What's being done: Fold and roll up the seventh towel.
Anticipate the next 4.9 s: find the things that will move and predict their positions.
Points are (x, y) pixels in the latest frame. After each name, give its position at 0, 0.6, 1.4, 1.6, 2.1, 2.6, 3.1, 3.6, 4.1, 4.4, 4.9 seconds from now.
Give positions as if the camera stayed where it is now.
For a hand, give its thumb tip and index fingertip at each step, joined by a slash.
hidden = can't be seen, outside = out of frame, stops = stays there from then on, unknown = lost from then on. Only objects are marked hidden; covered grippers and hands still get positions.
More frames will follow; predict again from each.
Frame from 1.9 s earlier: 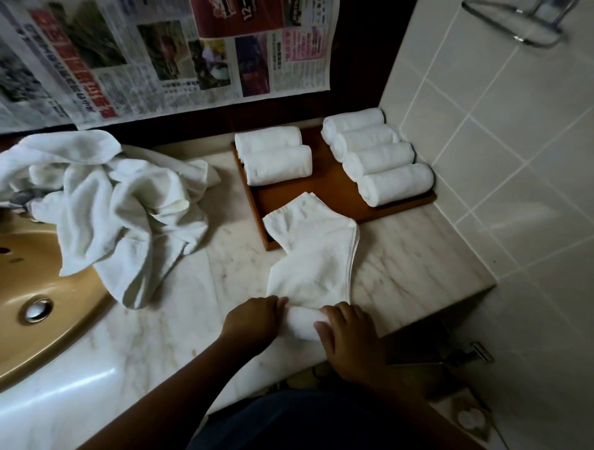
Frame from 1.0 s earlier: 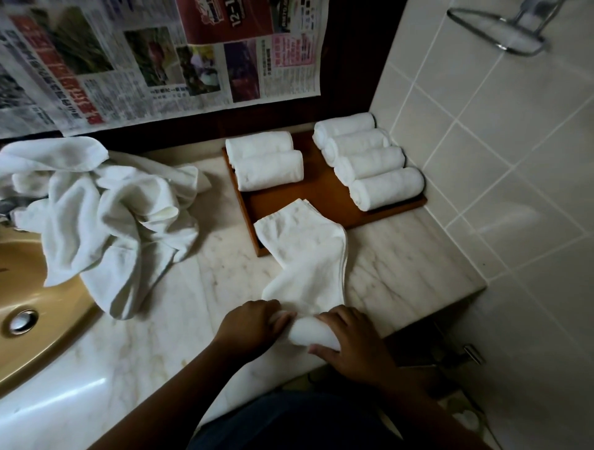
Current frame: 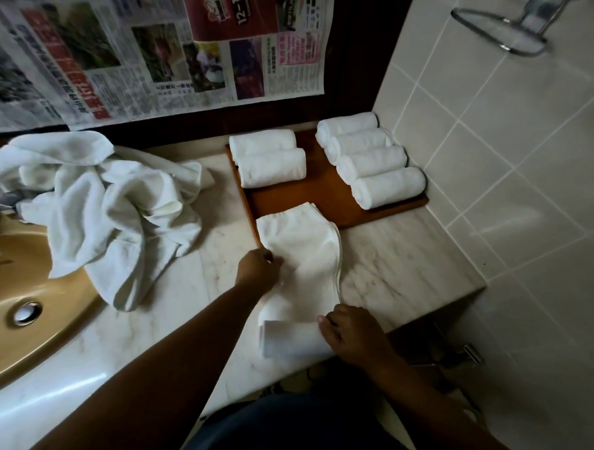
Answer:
white hand towel: (301, 283) (293, 277) (292, 279) (291, 278) (291, 275) (290, 274) (289, 273) (290, 270) (295, 275) (295, 278) (298, 281)
left hand: (280, 253)/(274, 263) (301, 334)/(297, 321) (274, 313)/(274, 328) (289, 328)/(280, 314) (281, 352)/(277, 310) (294, 330)/(274, 316) (285, 344)/(271, 311) (286, 339)/(271, 303) (286, 337)/(278, 300) (281, 345)/(280, 304) (291, 343)/(273, 303)
right hand: (321, 315)/(337, 334) (321, 317)/(335, 333) (312, 329)/(317, 319) (316, 308)/(312, 313) (320, 303)/(325, 318) (313, 328)/(313, 305) (314, 290)/(322, 307) (305, 335)/(308, 301) (295, 343)/(299, 302) (298, 344)/(309, 310) (293, 352)/(313, 320)

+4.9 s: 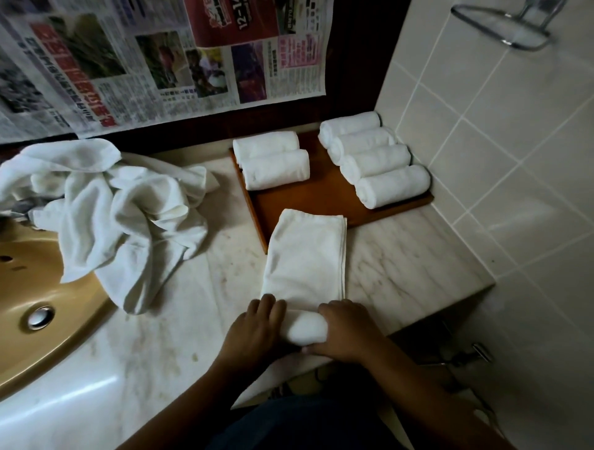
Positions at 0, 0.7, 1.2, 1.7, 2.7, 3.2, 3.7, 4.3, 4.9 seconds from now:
white hand towel: (304, 281) (295, 282) (289, 290) (285, 292) (287, 285) (286, 287) (286, 290) (284, 292) (283, 299)
left hand: (298, 343)/(280, 304) (278, 297)/(269, 317) (279, 300)/(271, 294) (295, 322)/(284, 315) (290, 357)/(270, 314) (288, 336)/(276, 296) (282, 350)/(275, 301) (289, 333)/(266, 288) (278, 349)/(265, 302)
right hand: (300, 352)/(320, 320) (325, 350)/(320, 303) (325, 347)/(313, 321) (323, 353)/(311, 317) (314, 335)/(308, 302) (312, 344)/(303, 301) (309, 332)/(304, 293) (304, 334)/(304, 295) (309, 324)/(301, 287)

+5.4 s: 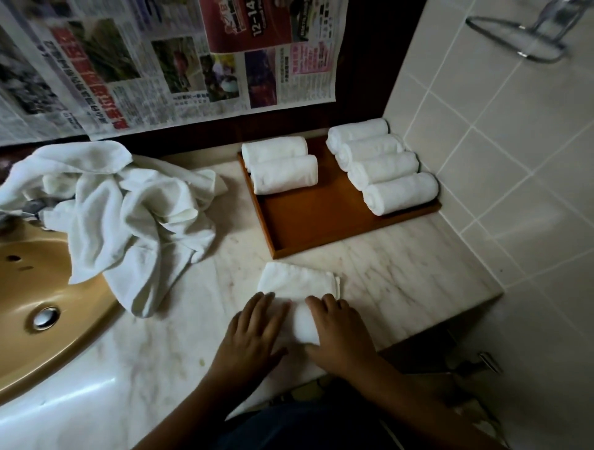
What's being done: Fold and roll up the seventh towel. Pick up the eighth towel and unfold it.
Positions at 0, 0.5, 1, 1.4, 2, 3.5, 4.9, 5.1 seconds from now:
white hand towel: (299, 308) (292, 310) (268, 300) (249, 232) (290, 177) (278, 196) stops
white hand towel: (160, 229) (160, 229) (160, 229) (160, 229) (160, 229) (160, 229) (123, 198) (78, 123)
left hand: (289, 353)/(282, 303) (260, 338)/(256, 318) (264, 278)/(276, 288) (248, 213)/(244, 216) (278, 196)/(261, 195) (184, 335)/(161, 321) (108, 194)/(80, 161) (27, 59)/outside
right hand: (303, 343)/(308, 300) (293, 321)/(310, 310) (280, 296)/(277, 312) (282, 252)/(274, 268) (313, 180)/(320, 186) (268, 312)/(254, 305) (49, 53)/(59, 56) outside

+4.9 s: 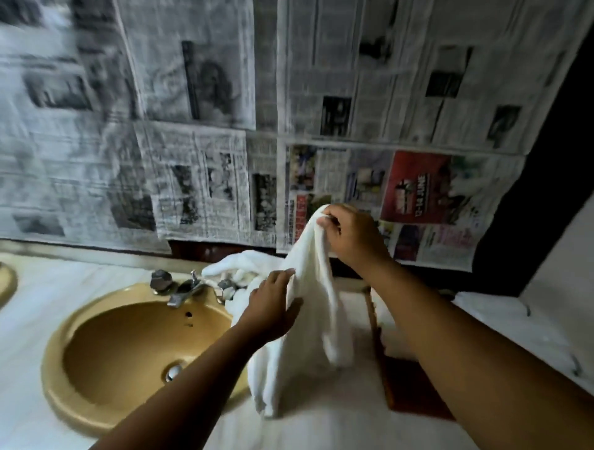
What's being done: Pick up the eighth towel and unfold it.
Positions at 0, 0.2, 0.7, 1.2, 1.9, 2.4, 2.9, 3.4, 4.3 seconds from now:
white hand towel: (302, 302) (318, 254) (335, 200) (317, 202) (305, 182) (336, 185) (331, 194) (327, 202) (370, 156)
left hand: (302, 298)/(292, 270) (328, 227)/(309, 205) (305, 166)/(297, 157) (289, 62)/(302, 29) (297, 63)/(300, 7) outside unknown
right hand: (323, 219)/(324, 220) (334, 114)/(334, 111) outside (374, 52)/(334, 87) outside/(395, 30) (425, 67)/(484, 68) (397, 53)/(381, 39) (387, 51)/(390, 53) outside

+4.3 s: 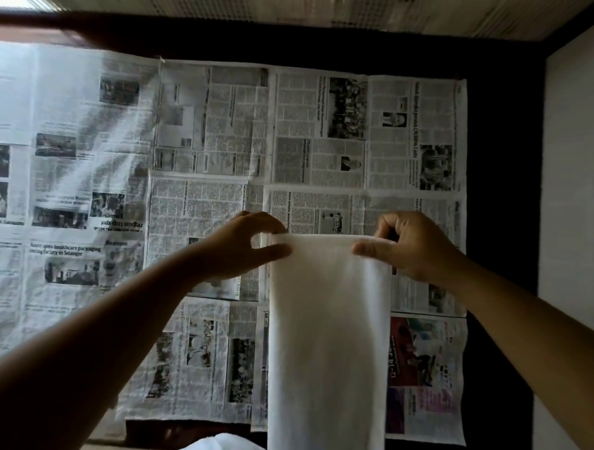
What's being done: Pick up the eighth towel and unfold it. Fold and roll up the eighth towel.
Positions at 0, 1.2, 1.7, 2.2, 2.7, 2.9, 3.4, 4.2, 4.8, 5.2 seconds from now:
white hand towel: (329, 343) (347, 363) (340, 366) outside outside outside outside outside outside outside
left hand: (289, 248)/(288, 240) (296, 264)/(307, 269) (310, 238)/(313, 234) (307, 444)/(311, 443) (315, 429)/(318, 399) outside outside outside outside outside
right hand: (353, 249)/(385, 248) (391, 301)/(393, 301) (376, 248)/(396, 250) (368, 445)/(385, 443) (401, 410)/(409, 416) outside outside outside outside outside

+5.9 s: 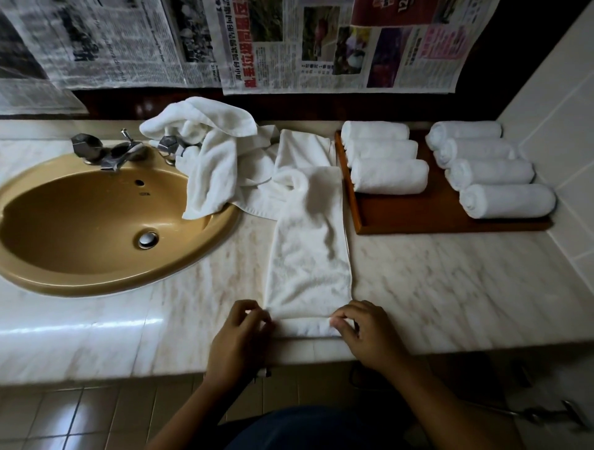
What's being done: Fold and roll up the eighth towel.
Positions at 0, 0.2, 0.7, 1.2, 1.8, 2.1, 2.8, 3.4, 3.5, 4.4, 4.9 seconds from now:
left hand: (273, 330)/(271, 323) (272, 358)/(275, 324) (276, 361)/(278, 317) (279, 327)/(270, 327) (268, 374)/(274, 326) (276, 321)/(277, 324) (271, 353)/(276, 316) (273, 310)/(275, 310) (274, 303)/(273, 309) (270, 330)/(271, 298) (275, 301)/(269, 297)
right hand: (333, 317)/(334, 322) (334, 322)/(336, 325) (335, 343)/(332, 325) (335, 318)/(336, 320) (330, 353)/(336, 327) (333, 340)/(335, 323) (330, 353)/(332, 325) (333, 307)/(330, 308) (334, 300)/(334, 305) (324, 329)/(327, 300) (325, 298)/(330, 293)

